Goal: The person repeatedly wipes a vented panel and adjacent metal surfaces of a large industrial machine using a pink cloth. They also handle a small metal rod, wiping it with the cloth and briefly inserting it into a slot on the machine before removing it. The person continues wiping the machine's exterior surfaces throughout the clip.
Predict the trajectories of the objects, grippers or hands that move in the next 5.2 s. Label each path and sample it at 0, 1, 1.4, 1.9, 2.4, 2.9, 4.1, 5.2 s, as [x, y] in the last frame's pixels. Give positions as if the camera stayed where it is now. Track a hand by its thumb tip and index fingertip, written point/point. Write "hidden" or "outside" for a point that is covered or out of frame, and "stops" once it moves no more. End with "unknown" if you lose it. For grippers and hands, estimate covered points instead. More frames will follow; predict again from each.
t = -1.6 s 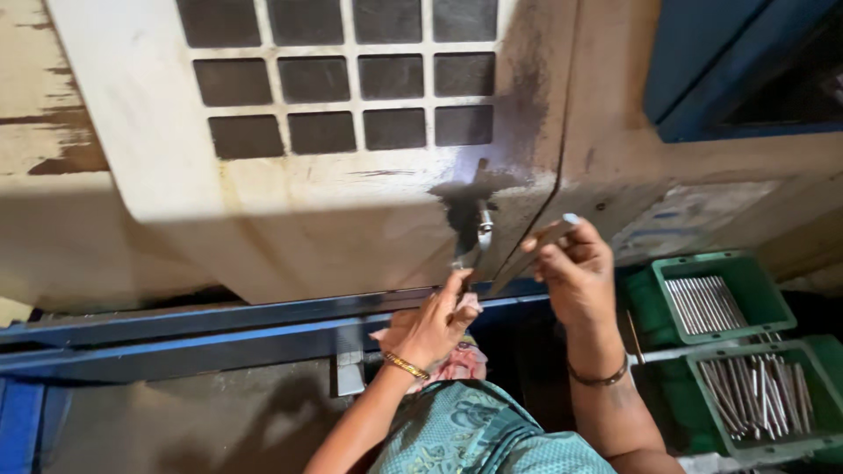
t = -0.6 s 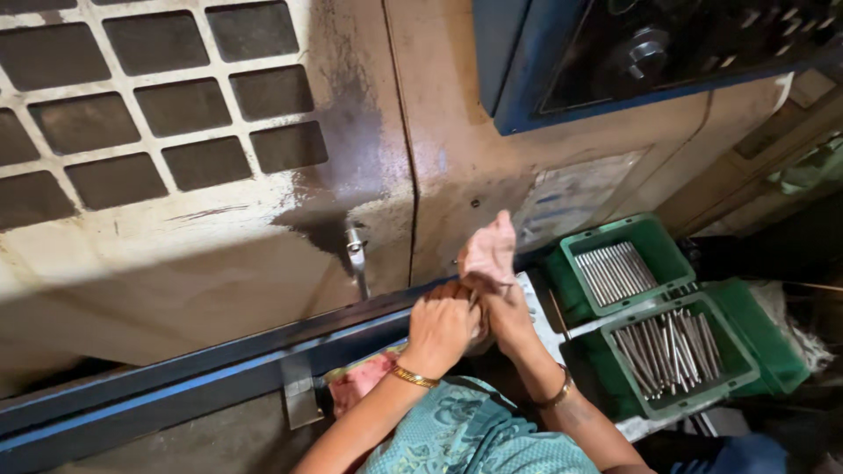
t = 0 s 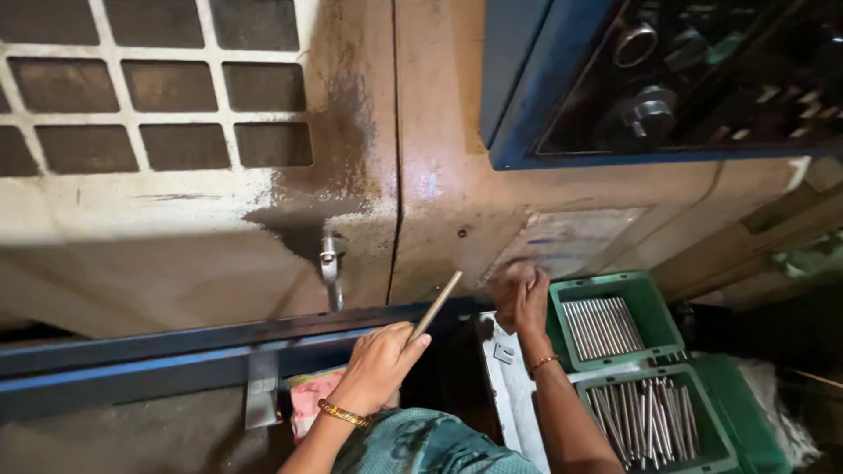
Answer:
dull steel rod: [435, 309] [385, 291] [332, 298] [301, 321] [252, 328] [226, 357] [329, 224] [342, 124]
dirty pink wiping cloth: [511, 283] [508, 319] [508, 319] [508, 319] [508, 319] [508, 319] [508, 319] hidden
left hand: [426, 338]/[404, 351] [382, 324]/[363, 326] [333, 366]/[327, 318] [257, 393]/[263, 382] [212, 361]/[210, 353] [186, 363]/[194, 359] [246, 304]/[251, 309] [286, 168]/[294, 163]
right hand: [521, 272]/[536, 260] [399, 278]/[408, 241] [353, 275]/[344, 258] [330, 287]/[331, 264] [267, 341]/[268, 324] [254, 363]/[249, 347] [301, 246]/[292, 236] [320, 133]/[326, 143]

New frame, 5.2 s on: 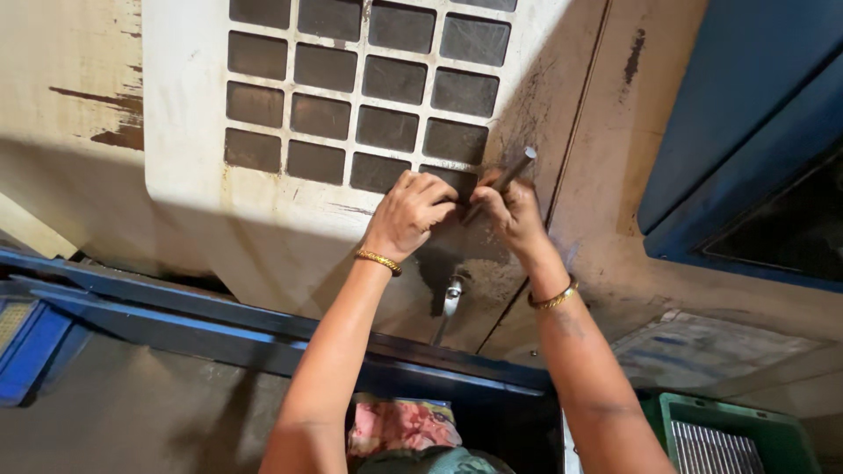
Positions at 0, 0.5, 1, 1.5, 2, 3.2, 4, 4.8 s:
dull steel rod: [501, 184] [466, 211] [465, 203] [465, 196] [463, 208] [499, 178] [501, 188] [476, 196]
left hand: [441, 211]/[450, 208] [422, 190]/[425, 184] [438, 219]/[432, 218] [437, 223]/[438, 228] [442, 238]/[433, 231] [458, 180]/[446, 134] [456, 193]/[447, 174] [434, 177]/[419, 164]
right hand: [480, 188]/[480, 197] [449, 191]/[470, 187] [451, 185]/[470, 181] [449, 185]/[464, 177] [443, 194]/[465, 185] [473, 167]/[483, 143] [477, 199]/[469, 174] [462, 204]/[457, 185]

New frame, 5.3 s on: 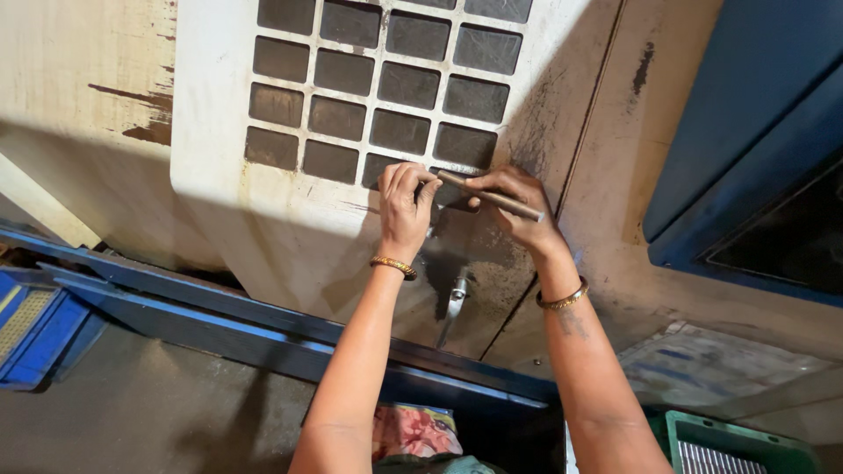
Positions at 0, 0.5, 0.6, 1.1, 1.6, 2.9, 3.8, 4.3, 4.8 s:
dull steel rod: [489, 196] [500, 193] [502, 185] [510, 167] [509, 176] [512, 208] [498, 211] [506, 212] [464, 255]
left hand: [442, 181]/[431, 180] [440, 179]/[441, 156] [446, 180]/[444, 147] [448, 196]/[447, 152] [442, 200]/[445, 154] [445, 198]/[446, 155] [454, 221]/[445, 207] [452, 240]/[458, 237] [446, 265]/[452, 275]
right hand: [473, 198]/[470, 185] [478, 190]/[481, 173] [479, 182]/[485, 157] [489, 164]/[509, 132] [492, 169]/[509, 143] [476, 192]/[497, 150] [469, 217]/[478, 206] [499, 202]/[487, 203] [475, 208]/[449, 227]

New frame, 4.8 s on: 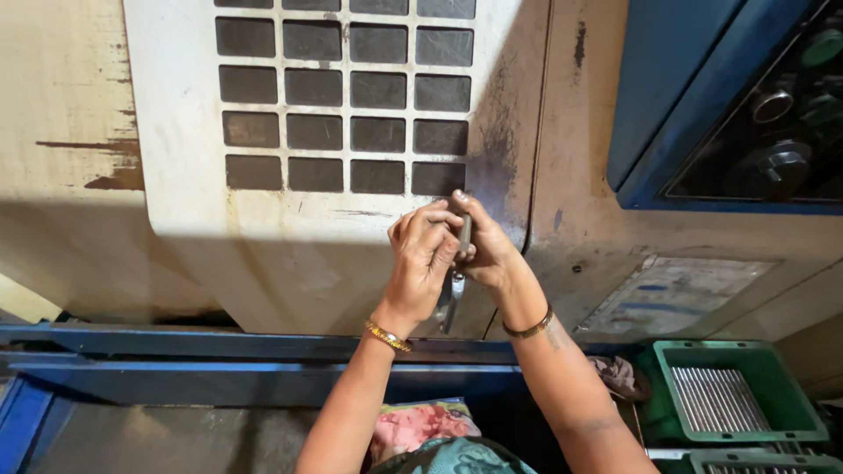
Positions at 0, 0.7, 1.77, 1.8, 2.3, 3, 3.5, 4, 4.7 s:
dull steel rod: [465, 232] [539, 198] [537, 197] [538, 198] [460, 143] [349, 160] [358, 165] [362, 161] [345, 159]
sliding machine door with grid window: [346, 194] [346, 194] [319, 192] [311, 193] [183, 186] [113, 179] [101, 177] stops
left hand: [458, 239]/[461, 250] [484, 252]/[482, 212] [430, 273]/[448, 232] [424, 272]/[442, 231] [311, 271]/[316, 232] [248, 276]/[250, 236] [238, 278]/[242, 237] stops
right hand: [462, 190]/[442, 211] [500, 198]/[518, 165] [508, 199]/[513, 165] [508, 199]/[515, 164] [436, 147]/[426, 138] [345, 147]/[336, 146] [396, 143]/[371, 159] [395, 144]/[373, 161] [343, 166]/[370, 151]

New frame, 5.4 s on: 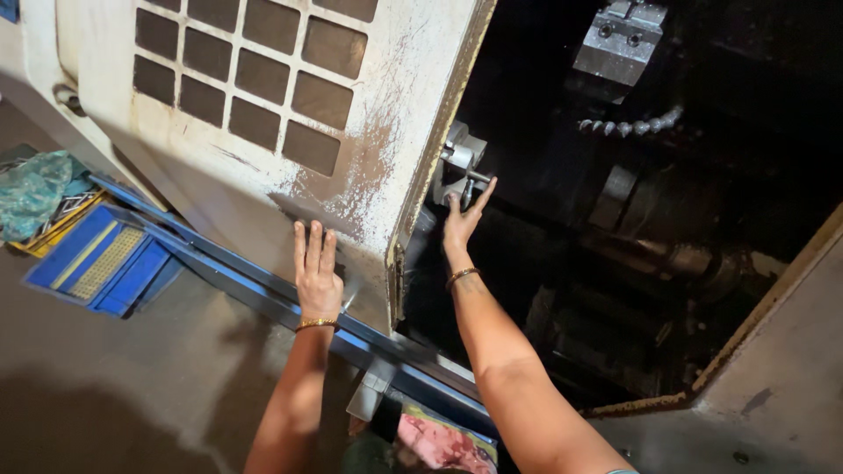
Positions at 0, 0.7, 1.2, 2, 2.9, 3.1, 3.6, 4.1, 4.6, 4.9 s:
shiny machined steel rod: [468, 194] [467, 190] [473, 222] outside outside outside outside outside outside outside
sliding machine door with grid window: [225, 130] [225, 130] [223, 131] [227, 140] [382, 215] [418, 229] [429, 235] stops
left hand: [320, 262]/[333, 230] [320, 261]/[334, 229] [327, 259]/[340, 228] [326, 271]/[338, 233] [489, 354]/[524, 337] [518, 368]/[561, 353] [481, 453]/[511, 431] outside outside outside
right hand: [449, 188]/[502, 170] [451, 189]/[503, 166] [457, 217]/[489, 191] outside outside outside outside outside outside outside

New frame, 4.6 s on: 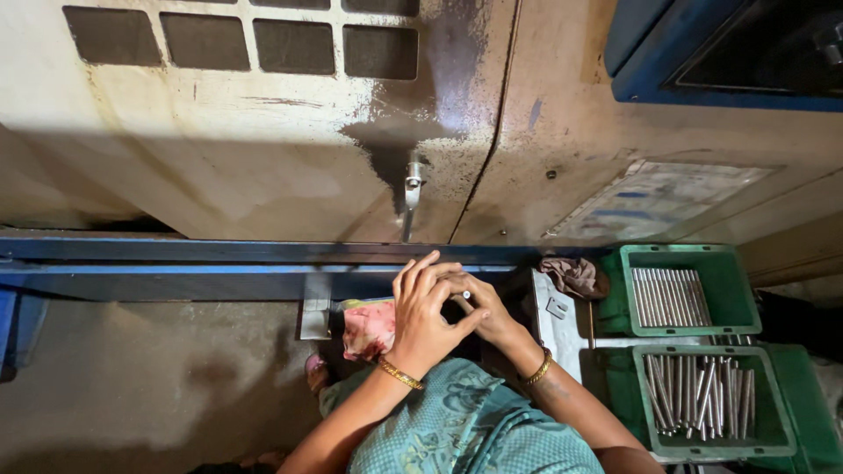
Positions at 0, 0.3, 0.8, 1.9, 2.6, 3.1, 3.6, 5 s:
shiny machined steel rod: [465, 295] [468, 294] [474, 293] [559, 310] [489, 279] [459, 275] [449, 290] [448, 286]
small flat metal gauge: [556, 308] [556, 308] [556, 308] hidden [457, 281] [433, 280] stops
left hand: [486, 312]/[463, 286] [477, 293]/[465, 289] [474, 288]/[470, 290] [497, 315]/[503, 304] [456, 274]/[462, 271] [425, 257]/[437, 272] [435, 255]/[440, 282] [431, 250]/[436, 278]
right hand: [450, 301]/[444, 286] [456, 293]/[447, 286] [463, 295]/[456, 285] [550, 308]/[560, 305] [489, 293]/[495, 286] [470, 285]/[464, 276] [462, 297]/[459, 293] [459, 297]/[455, 281]

